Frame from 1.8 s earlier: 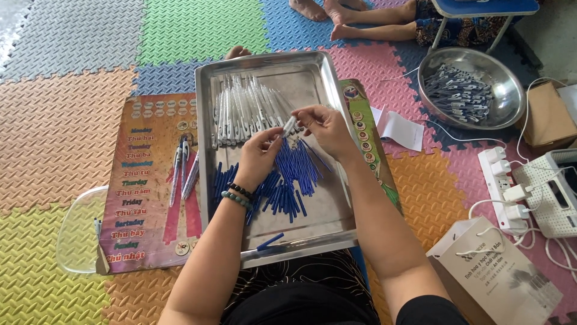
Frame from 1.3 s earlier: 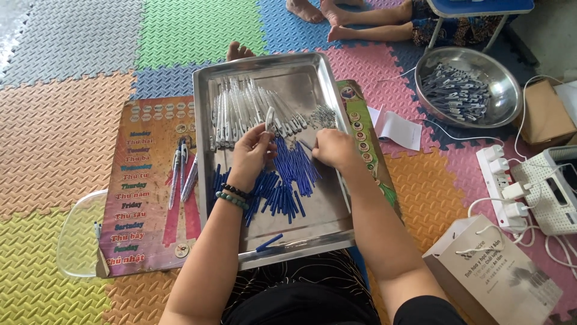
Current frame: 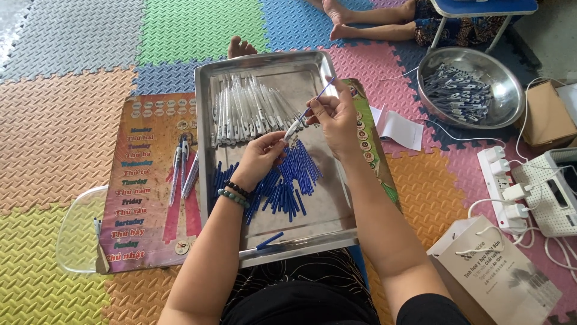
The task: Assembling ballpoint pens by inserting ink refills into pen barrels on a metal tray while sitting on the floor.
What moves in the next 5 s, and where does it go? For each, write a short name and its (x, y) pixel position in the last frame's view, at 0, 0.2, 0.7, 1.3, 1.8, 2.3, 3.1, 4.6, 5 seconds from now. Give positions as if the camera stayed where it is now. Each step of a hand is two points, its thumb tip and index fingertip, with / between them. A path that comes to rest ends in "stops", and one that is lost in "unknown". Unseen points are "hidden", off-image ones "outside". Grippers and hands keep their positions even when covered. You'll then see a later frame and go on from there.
clear pen barrel with white grip: (289, 134) (289, 133) (249, 123) (246, 115) (247, 112) (278, 126) (284, 130) stops
dark blue plastic tube: (270, 240) (270, 240) (270, 240) (270, 240) (282, 178) (296, 112) (299, 115) hidden hidden
left hand: (283, 143)/(284, 133) (282, 143)/(285, 133) (247, 121)/(249, 112) (243, 123)/(247, 113) (244, 122)/(248, 111) (272, 136)/(275, 128) (276, 142)/(283, 132) stops
right hand: (313, 101)/(327, 76) (303, 109)/(320, 77) (276, 159)/(277, 156) (263, 210)/(262, 196) (274, 190)/(280, 189) (304, 111)/(302, 109) (305, 104)/(307, 101) (295, 117)/(296, 125) (297, 119)/(294, 118)

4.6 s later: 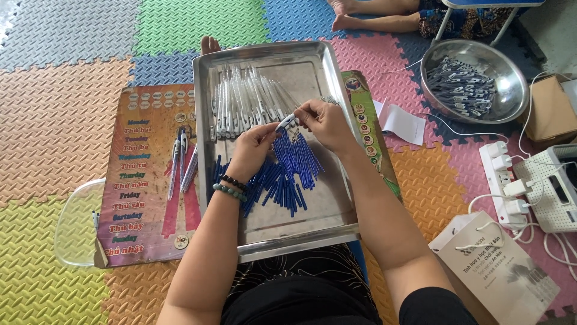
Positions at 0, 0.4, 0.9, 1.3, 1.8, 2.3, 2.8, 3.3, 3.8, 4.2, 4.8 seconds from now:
clear pen barrel with white grip: (283, 124) (283, 123) (168, 118) (173, 132) (166, 156) stops
left hand: (276, 134)/(282, 125) (275, 136)/(282, 126) (174, 145)/(165, 118) (176, 149)/(174, 131) (263, 126)/(276, 116) (268, 129)/(278, 109) (271, 128)/(272, 118) (271, 132)/(273, 122) stops
right hand: (296, 110)/(297, 119) (298, 112)/(295, 111) (317, 111)/(317, 109) (313, 110)/(315, 107) (290, 117)/(294, 115) (290, 111)/(291, 109) (316, 113)/(317, 112) (304, 101)/(305, 99) (292, 113)/(291, 111) stops

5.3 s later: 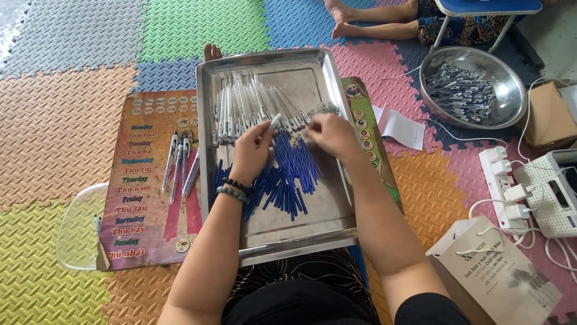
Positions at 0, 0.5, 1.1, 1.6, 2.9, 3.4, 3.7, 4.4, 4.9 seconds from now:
clear pen barrel with white grip: (274, 124) (274, 123) (277, 129) (283, 132) (254, 116) (274, 127) (276, 151) (279, 155) (283, 159)
thin blue ink refill: hidden (306, 149) (292, 119) (297, 121) hidden hidden hidden hidden hidden
dark blue plastic tube: hidden hidden hidden hidden hidden (293, 110) (299, 124) (294, 132) (289, 136)
left hand: (272, 131)/(273, 122) (267, 132)/(271, 125) (274, 136)/(275, 128) (278, 139)/(280, 130) (251, 121)/(253, 114) (274, 135)/(273, 126) (277, 160)/(275, 146) (275, 164)/(278, 149) (281, 168)/(284, 153)
right hand: (307, 133)/(309, 133) (311, 152)/(313, 154) (301, 116)/(300, 115) (294, 119)/(297, 119) (263, 180)/(261, 172) (295, 124)/(294, 102) (296, 126)/(297, 109) (294, 128)/(299, 117) (291, 131)/(292, 124)

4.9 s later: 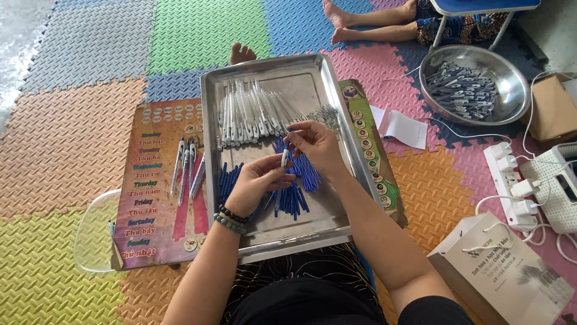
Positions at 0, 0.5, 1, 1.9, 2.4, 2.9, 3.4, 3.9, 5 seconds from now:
clear pen barrel with white grip: (284, 162) (283, 162) (284, 162) (282, 162) (282, 162) (282, 159) (280, 158) (279, 158) (267, 155)
left hand: (282, 170)/(285, 156) (279, 170)/(283, 156) (278, 170)/(284, 156) (278, 170)/(283, 156) (277, 171)/(282, 155) (278, 169)/(282, 154) (276, 168)/(280, 153) (275, 167)/(277, 153) (268, 165)/(268, 152)

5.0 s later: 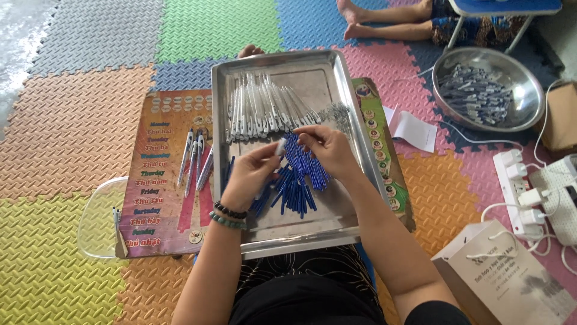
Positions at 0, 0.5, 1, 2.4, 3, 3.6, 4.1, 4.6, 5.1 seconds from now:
clear pen barrel with white grip: (279, 149) (192, 150) (193, 161) stops
clear pen barrel with white grip: hidden hidden hidden (240, 120) (286, 166) (288, 170) (279, 166) (281, 166) (284, 167)
thin blue ink refill: hidden hidden hidden hidden hidden hidden (305, 155) (307, 131) (306, 143)
left hand: (277, 160)/(277, 146) (182, 154)/(175, 141) (249, 157)/(250, 149) (237, 107)/(235, 106) (288, 177)/(288, 160) (290, 179)/(290, 162) (282, 174)/(280, 158) (282, 174)/(280, 160) (283, 175)/(283, 162)
right hand: (302, 134)/(298, 133) (329, 121)/(328, 120) (306, 133)/(306, 132) (309, 116)/(309, 104) (289, 151)/(289, 145) (291, 159)/(291, 152) (305, 162)/(311, 161) (331, 116)/(324, 119) (321, 124)/(315, 128)

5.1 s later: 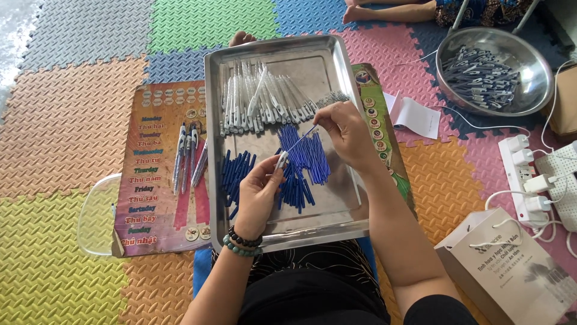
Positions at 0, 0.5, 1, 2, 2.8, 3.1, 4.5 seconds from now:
thin blue ink refill: (303, 137) (303, 140) (279, 149) hidden hidden hidden hidden
dark blue plastic tube: hidden hidden hidden (303, 129) (297, 137) (294, 147) (292, 146)
right hand: (318, 117)/(312, 122) (321, 113)/(312, 114) (287, 145)/(284, 138) (300, 128)/(302, 113) (294, 139)/(301, 124) (298, 135)/(302, 131) (296, 142)/(295, 142)

